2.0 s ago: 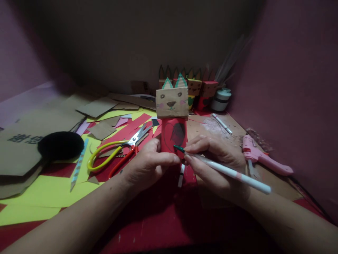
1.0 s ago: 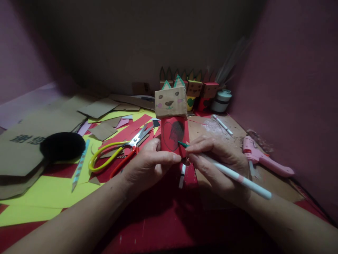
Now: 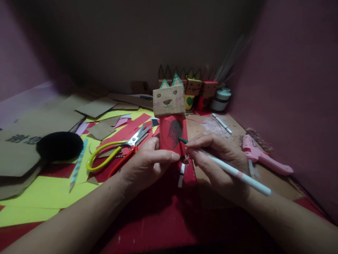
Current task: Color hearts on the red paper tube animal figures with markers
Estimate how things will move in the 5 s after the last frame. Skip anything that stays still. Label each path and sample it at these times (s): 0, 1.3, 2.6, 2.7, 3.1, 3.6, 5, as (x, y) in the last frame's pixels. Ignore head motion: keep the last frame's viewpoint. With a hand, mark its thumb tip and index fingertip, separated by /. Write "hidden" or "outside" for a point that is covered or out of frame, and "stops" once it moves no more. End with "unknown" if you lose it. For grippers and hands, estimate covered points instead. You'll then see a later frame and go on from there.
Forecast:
white marker with pink band: (224, 166) (224, 171) (224, 173) (221, 177) (221, 176) (220, 174) (217, 172)
right hand: (192, 153)/(190, 154) (190, 156)/(189, 160) (188, 158)/(187, 162) (187, 161)/(184, 164) (189, 161)/(185, 164) (189, 161)/(184, 163) (188, 160)/(181, 162)

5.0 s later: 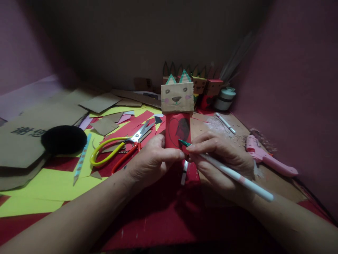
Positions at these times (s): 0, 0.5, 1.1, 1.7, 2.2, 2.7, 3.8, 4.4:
red tube animal figure with green striped ears: (177, 113) (177, 112) (178, 112) (169, 98) (195, 101) (217, 112) (220, 115) (220, 115)
white marker with pink band: (226, 169) (221, 170) (225, 165) (244, 141) (264, 122) (264, 112) outside (227, 151)
left hand: (194, 156)/(192, 141) (190, 158)/(189, 143) (194, 157)/(191, 142) (186, 143)/(180, 127) (201, 140)/(191, 122) (218, 141)/(212, 123) (180, 146)/(173, 149) (183, 147)/(180, 148)
right hand: (194, 157)/(188, 158) (192, 160)/(182, 169) (193, 158)/(181, 163) (219, 123)/(210, 122) (243, 103)/(234, 102) (244, 102)/(248, 88) (307, 100)/(299, 80) (203, 142)/(205, 150)

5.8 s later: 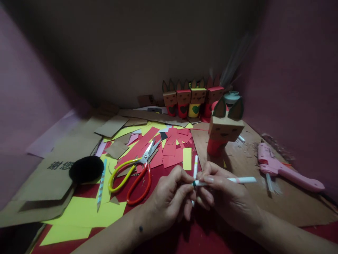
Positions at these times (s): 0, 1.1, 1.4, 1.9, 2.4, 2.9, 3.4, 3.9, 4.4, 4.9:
red tube animal figure with green striped ears: (223, 134) (223, 134) (223, 134) (223, 134) (223, 134) (222, 131) (230, 128) (205, 123) (187, 138) (181, 140)
white marker with pink band: (224, 181) (230, 181) (259, 185) outside outside (321, 173) outside (336, 156) (258, 177) (245, 183)
small white marker cap: (192, 184) (192, 187) (177, 161) (182, 174) stops
left hand: (194, 183)/(192, 190) (191, 188)/(184, 201) (176, 163)/(173, 170) (175, 164)/(177, 162) (211, 153)/(207, 135) (225, 153)/(221, 139) (235, 157)/(228, 144) (223, 164)/(210, 145) (215, 175)/(202, 148) (208, 178)/(200, 149)
right hand: (202, 174)/(206, 184) (207, 169)/(214, 181) unknown

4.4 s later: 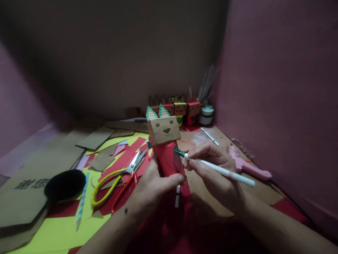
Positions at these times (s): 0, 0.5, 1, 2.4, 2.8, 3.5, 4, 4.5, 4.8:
red tube animal figure with green striped ears: (166, 143) (162, 145) (162, 145) (164, 146) (165, 146) (192, 134) (194, 134) stops
white marker with pink band: (214, 167) (207, 173) (206, 174) (208, 175) (209, 176) (255, 164) (253, 166) (246, 170) (236, 171)
left hand: (190, 172)/(181, 152) (185, 175)/(179, 153) (185, 176)/(179, 159) (186, 176)/(182, 160) (184, 178)/(179, 155) (200, 155)/(193, 144) (200, 153)/(194, 145) (187, 151)/(183, 141) (169, 159)/(166, 157)
right hand: (188, 163)/(191, 161) (184, 165)/(185, 165) (183, 166)/(183, 165) (183, 168)/(184, 168) (185, 170)/(186, 169) (236, 156)/(237, 155) (237, 161)/(236, 160) (229, 167)/(228, 165) (225, 172)/(225, 170)

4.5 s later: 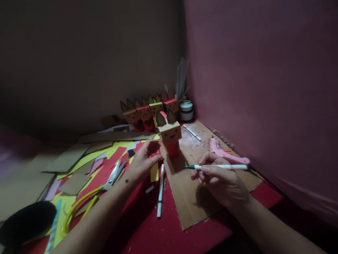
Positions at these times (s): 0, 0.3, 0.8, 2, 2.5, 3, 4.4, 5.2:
white marker with pink band: (217, 167) (204, 170) (166, 163) (158, 183) (158, 185) (139, 163) (140, 172) (140, 172)
white marker with yellow band: (161, 190) (161, 190) (161, 190) (161, 190) (161, 190) (161, 190) (177, 181) (210, 145)
small white marker cap: (150, 189) (150, 189) (149, 191) (143, 192) (143, 196) (128, 178) (131, 187) hidden
left hand: (166, 155)/(162, 145) (145, 169)/(145, 165) (150, 192)/(148, 194) (151, 190)/(149, 195) (152, 195)/(149, 201) (132, 178)/(136, 178) (165, 200)/(169, 212) (163, 165)/(161, 154)
right hand: (200, 168)/(201, 165) (197, 174)/(198, 171) (162, 168)/(162, 167) (155, 183)/(155, 191) (159, 180)/(161, 196) (162, 178)/(163, 172) (154, 187)/(158, 195) (189, 140)/(196, 145)

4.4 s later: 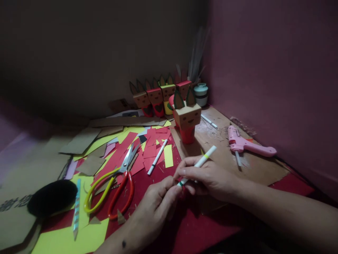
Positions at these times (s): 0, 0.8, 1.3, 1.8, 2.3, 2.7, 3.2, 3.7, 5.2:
red tube animal figure with green striped ears: (187, 120) (187, 120) (179, 124) (162, 131) (154, 140) (154, 139) (154, 139) (154, 139) (157, 141)
white marker with yellow band: (197, 167) (240, 129) (243, 127) (245, 161) (223, 167) (218, 170) (218, 167) (220, 169) (218, 172)
left hand: (185, 185)/(188, 196) (178, 151)/(175, 140) unknown
right hand: (174, 172)/(178, 180) (214, 123)/(220, 130) (219, 123)/(222, 128) (198, 158)/(200, 152) (180, 157)/(183, 154) (178, 160)/(180, 158) (180, 157)/(181, 157) (181, 157)/(182, 156) (178, 163)/(180, 161)

